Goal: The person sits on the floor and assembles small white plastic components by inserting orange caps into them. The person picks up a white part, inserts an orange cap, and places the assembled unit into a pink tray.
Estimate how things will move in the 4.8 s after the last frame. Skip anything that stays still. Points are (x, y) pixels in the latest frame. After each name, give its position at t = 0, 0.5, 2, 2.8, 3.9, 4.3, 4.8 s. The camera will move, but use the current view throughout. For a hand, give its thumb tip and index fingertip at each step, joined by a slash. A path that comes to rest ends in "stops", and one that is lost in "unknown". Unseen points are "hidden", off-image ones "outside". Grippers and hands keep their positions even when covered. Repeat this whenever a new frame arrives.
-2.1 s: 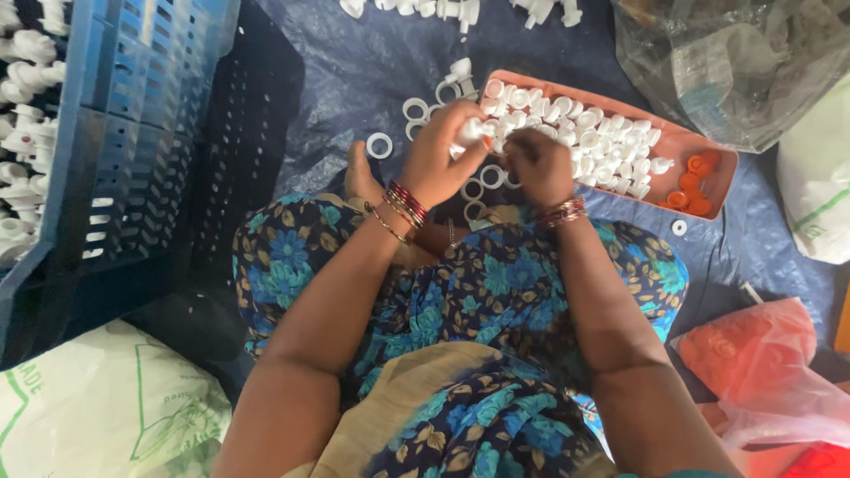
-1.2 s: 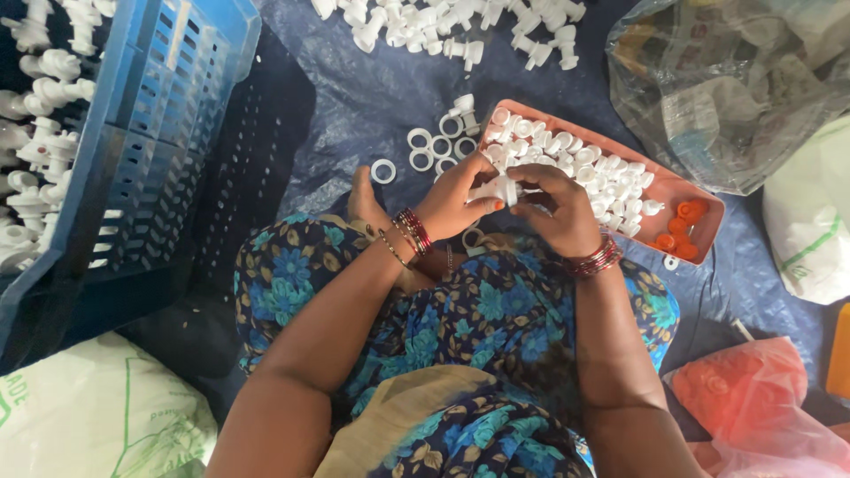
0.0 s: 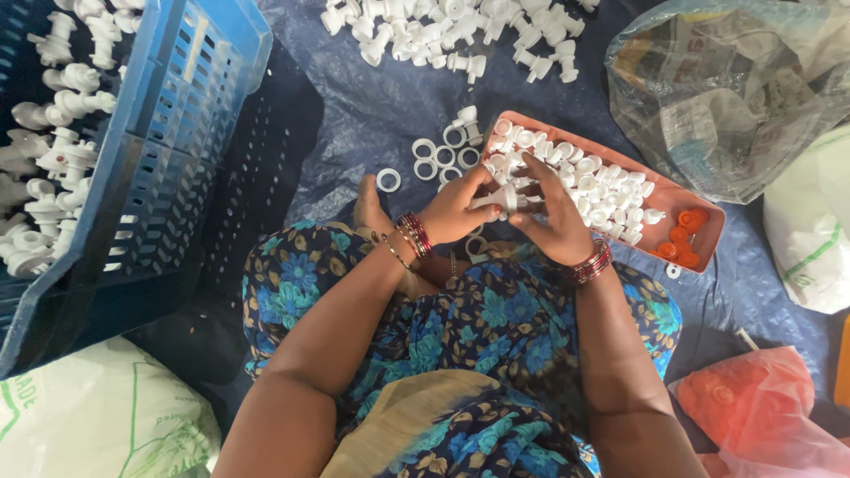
white plastic tap body: (469, 122) (469, 122) (461, 170) (484, 176) (486, 193) (486, 192) (474, 166)
orange cap insert: hidden hidden hidden hidden (500, 192) (499, 190) (478, 156)
left hand: (501, 210)/(494, 184) (497, 220)/(499, 191) (456, 149)/(460, 155) (495, 190)/(484, 163) (504, 210)/(501, 178) (505, 208)/(500, 177) (491, 171)/(484, 154)
right hand: (515, 211)/(525, 155) (514, 188)/(511, 172) (487, 170)/(484, 143) (672, 230)/(680, 227) (510, 190)/(510, 184) (508, 187)/(510, 179) (550, 186)/(556, 177)

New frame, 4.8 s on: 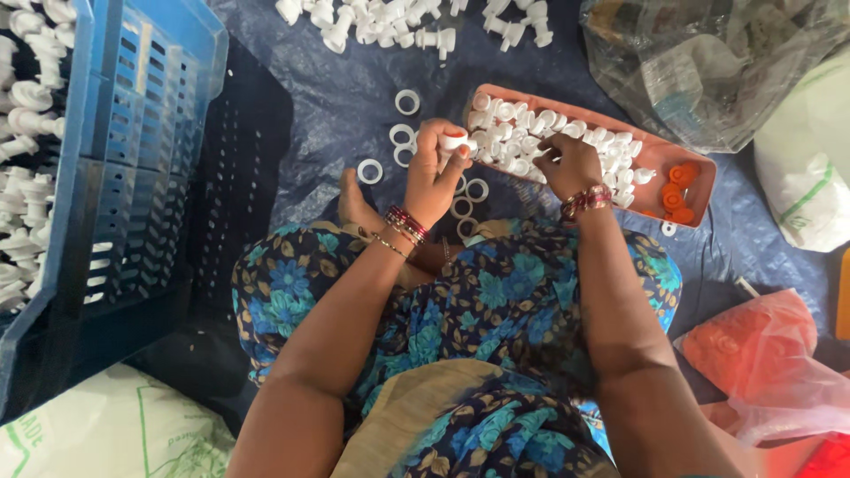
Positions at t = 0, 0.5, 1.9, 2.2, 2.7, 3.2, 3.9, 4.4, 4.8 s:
white plastic tap body: (450, 145) (462, 151) (470, 164) (466, 167) (448, 145) (474, 160) (472, 170) stops
small white stemmed cap: hidden (505, 152) (481, 159) (481, 161) (466, 141) (492, 153) (501, 159) stops
white plastic threaded ring: hidden hidden hidden hidden hidden (516, 140) (488, 165) stops
left hand: (470, 147)/(460, 130) (477, 155)/(469, 142) (483, 177)/(481, 142) (489, 178)/(481, 149) (460, 150)/(460, 134) (482, 167)/(471, 142) (485, 177)/(472, 150) stops
right hand: (535, 156)/(541, 146) (504, 162)/(510, 146) (490, 154)/(493, 154) (487, 158)/(491, 158) (473, 187)/(469, 175) (510, 154)/(521, 140) (493, 179)/(496, 125) stops

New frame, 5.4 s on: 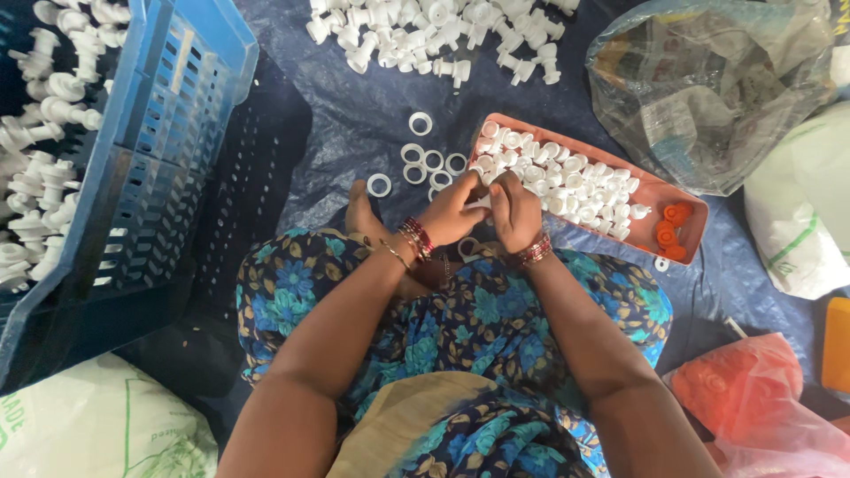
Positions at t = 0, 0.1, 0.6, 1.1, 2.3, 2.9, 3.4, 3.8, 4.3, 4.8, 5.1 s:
white plastic tap body: (453, 70) (453, 70) (445, 118) (439, 151) (476, 177) (486, 191) (479, 181) (479, 185) (480, 181) (472, 184) (476, 187)
orange cap insert: hidden hidden hidden hidden (610, 172) (504, 186) (487, 176) (487, 179) (488, 176) (478, 175) hidden
small white stemmed cap: hidden hidden hidden hidden hidden hidden hidden hidden (579, 173) (486, 179) (492, 183)
left hand: (486, 213)/(491, 187) (483, 213)/(489, 193) (411, 154)/(389, 145) (424, 151)/(430, 152) (480, 184)/(480, 163) (494, 206)/(505, 175) (489, 200)/(490, 165) (491, 199)/(488, 167) (490, 197)/(487, 165) (486, 197)/(481, 161) (491, 200)/(488, 165)
right hand: (499, 190)/(497, 187) (492, 193)/(490, 187) (391, 39)/(395, 15) (465, 153)/(461, 122) (616, 184)/(619, 175) (517, 197)/(514, 190) (597, 159)/(592, 144) (578, 184)/(582, 174) (566, 180)/(577, 170) (501, 183)/(500, 167) (508, 183)/(503, 171)

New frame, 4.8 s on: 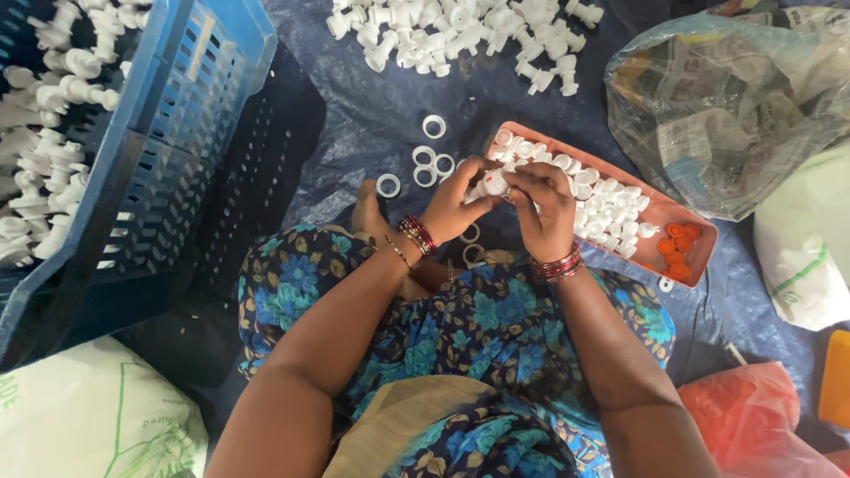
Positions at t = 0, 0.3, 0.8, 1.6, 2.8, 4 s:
white plastic tap body: (483, 187) (487, 191) (471, 169) (476, 166) (490, 187) hidden
small white stemmed cap: (498, 183) (504, 188) (492, 167) (490, 161) (517, 181) hidden
left hand: (497, 202)/(495, 165) (502, 205)/(501, 170) (488, 178)/(490, 160) (487, 166)/(487, 152) (502, 199)/(488, 179) (497, 208)/(502, 195)
right hand: (513, 188)/(513, 173) (520, 189)/(516, 177) (500, 191)/(503, 173) (458, 213)/(464, 197) (513, 197)/(519, 147) (509, 178)/(507, 173)

